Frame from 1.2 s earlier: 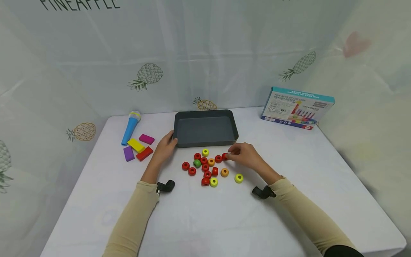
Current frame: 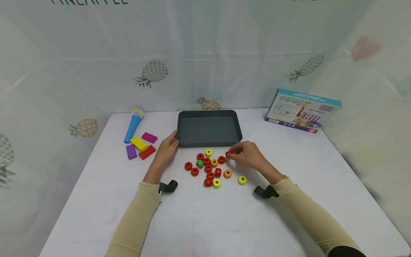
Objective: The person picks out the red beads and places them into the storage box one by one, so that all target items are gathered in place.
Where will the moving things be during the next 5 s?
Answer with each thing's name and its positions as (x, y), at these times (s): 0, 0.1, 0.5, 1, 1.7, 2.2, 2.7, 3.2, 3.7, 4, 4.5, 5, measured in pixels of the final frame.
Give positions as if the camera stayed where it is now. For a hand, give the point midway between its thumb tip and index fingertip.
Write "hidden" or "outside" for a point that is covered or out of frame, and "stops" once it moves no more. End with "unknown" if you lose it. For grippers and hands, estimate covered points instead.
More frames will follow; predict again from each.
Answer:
red bead: (229, 154) (229, 153) (227, 145) (225, 137) (223, 136) (222, 137) (223, 138) stops
right hand: (230, 156) (230, 154) (228, 147) (226, 138) (224, 135) (224, 137) (225, 137) (224, 137) (224, 144) (224, 152) (222, 163) (222, 165)

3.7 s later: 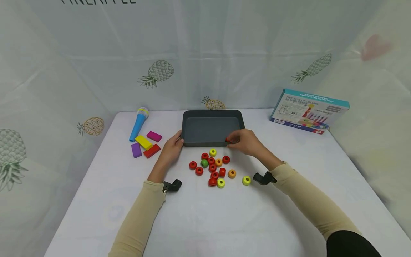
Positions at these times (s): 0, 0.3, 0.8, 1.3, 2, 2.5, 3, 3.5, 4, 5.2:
red bead: (226, 160) (226, 160) (226, 160) (226, 162) (226, 156) (225, 143) (223, 137) (219, 138) stops
right hand: (229, 144) (228, 152) (227, 162) (227, 164) (227, 159) (226, 145) (224, 139) (222, 139) (220, 141) (223, 162)

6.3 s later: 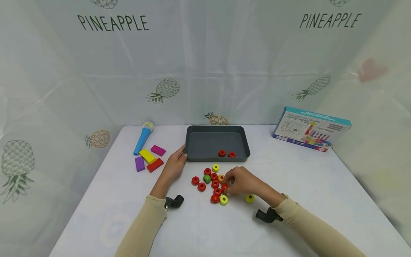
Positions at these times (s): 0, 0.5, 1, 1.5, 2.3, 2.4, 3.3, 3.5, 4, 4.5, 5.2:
red bead: (225, 187) (224, 173) (221, 159) (220, 148) (222, 143) (221, 143) (223, 144) (223, 144) (223, 146) hidden hidden
right hand: (225, 191) (225, 177) (222, 162) (221, 149) (223, 144) (223, 143) (224, 144) (224, 144) (225, 143) (226, 146) (220, 165)

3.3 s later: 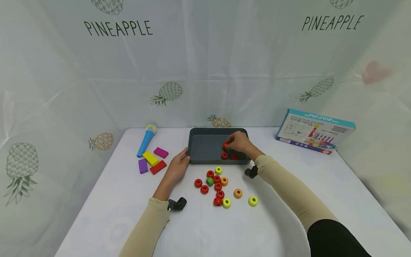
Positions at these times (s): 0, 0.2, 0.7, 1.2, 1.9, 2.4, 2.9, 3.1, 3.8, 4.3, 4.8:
red bead: (225, 146) (225, 146) (226, 148) hidden hidden (231, 153) stops
red bead: (218, 202) (218, 202) (218, 202) (218, 202) (218, 202) (218, 202) (218, 202) (218, 202) (218, 202) (218, 197) (220, 190)
right hand: (227, 146) (227, 146) (228, 145) (228, 148) (223, 167) (219, 187) (217, 201) (217, 202) (217, 207) (218, 202) (220, 193)

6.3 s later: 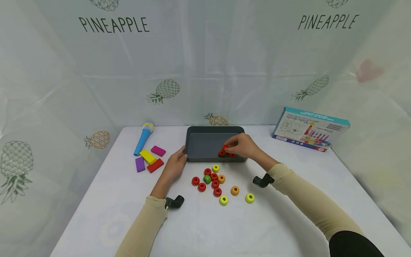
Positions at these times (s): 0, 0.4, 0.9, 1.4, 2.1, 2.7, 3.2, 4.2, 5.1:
red bead: (225, 148) (228, 142) (230, 141) (230, 143) stops
right hand: (226, 149) (229, 142) (230, 141) (231, 143) (232, 144) (232, 144) (231, 148) (219, 191) (217, 197)

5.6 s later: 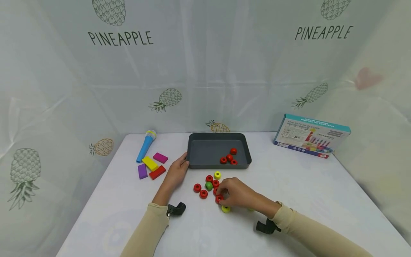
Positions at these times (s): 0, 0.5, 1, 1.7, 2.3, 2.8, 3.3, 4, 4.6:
red bead: (219, 198) (220, 185) (220, 169) (221, 153) (223, 151) (221, 153) stops
right hand: (219, 203) (220, 189) (221, 171) (221, 154) (223, 152) (222, 153) (221, 153) (221, 151) (217, 169)

